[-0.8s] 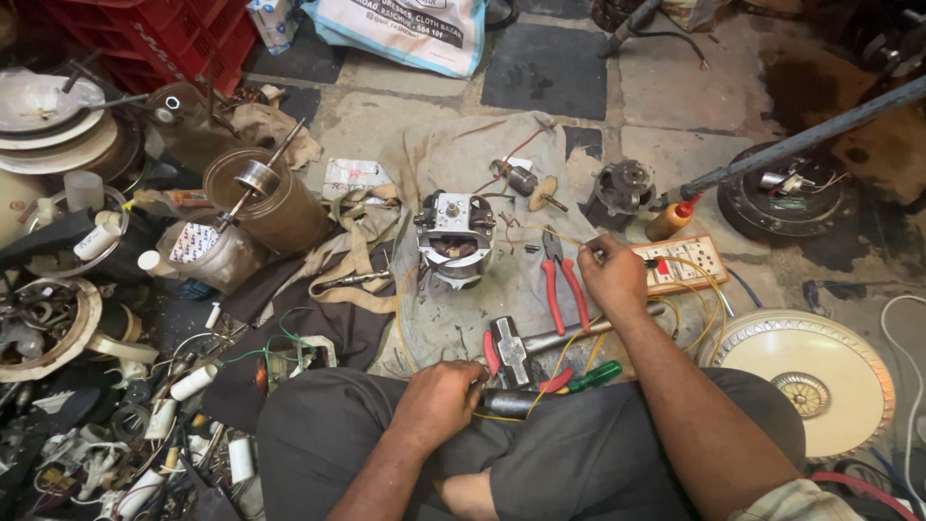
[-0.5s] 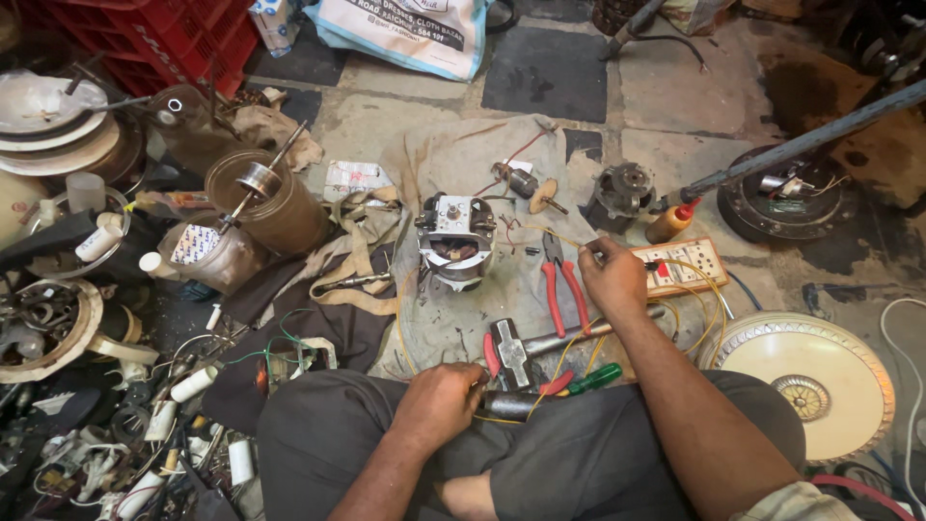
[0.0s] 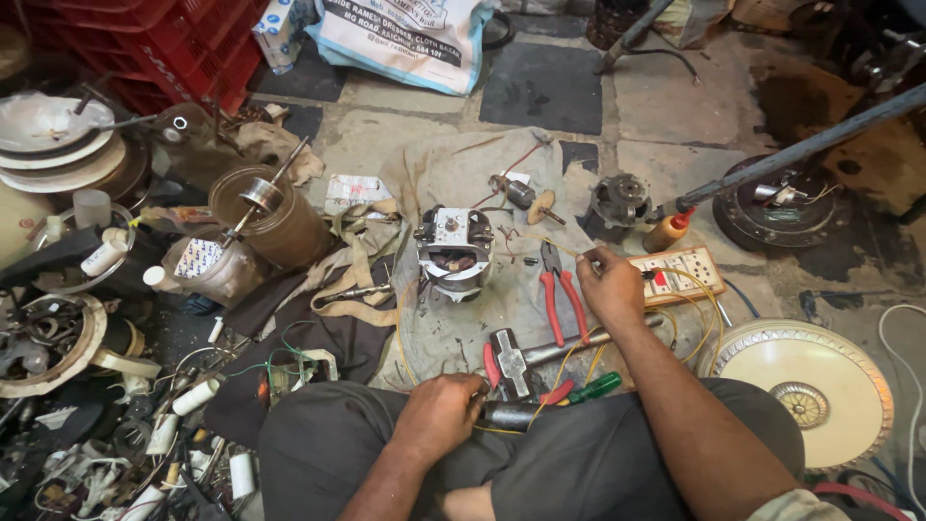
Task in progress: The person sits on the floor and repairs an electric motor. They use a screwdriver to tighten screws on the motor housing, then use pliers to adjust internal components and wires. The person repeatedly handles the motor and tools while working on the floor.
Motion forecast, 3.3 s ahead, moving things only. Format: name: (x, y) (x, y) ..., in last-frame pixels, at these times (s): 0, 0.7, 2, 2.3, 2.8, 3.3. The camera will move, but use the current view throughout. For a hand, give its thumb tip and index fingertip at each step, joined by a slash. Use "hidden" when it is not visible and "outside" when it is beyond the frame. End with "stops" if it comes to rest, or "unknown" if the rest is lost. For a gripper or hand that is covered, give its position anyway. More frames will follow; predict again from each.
left hand: (481, 402)/(480, 392) (483, 400)/(483, 391) (483, 399)/(484, 390) (477, 399)/(476, 392) (386, 391)/(376, 390) (544, 487)/(539, 481)

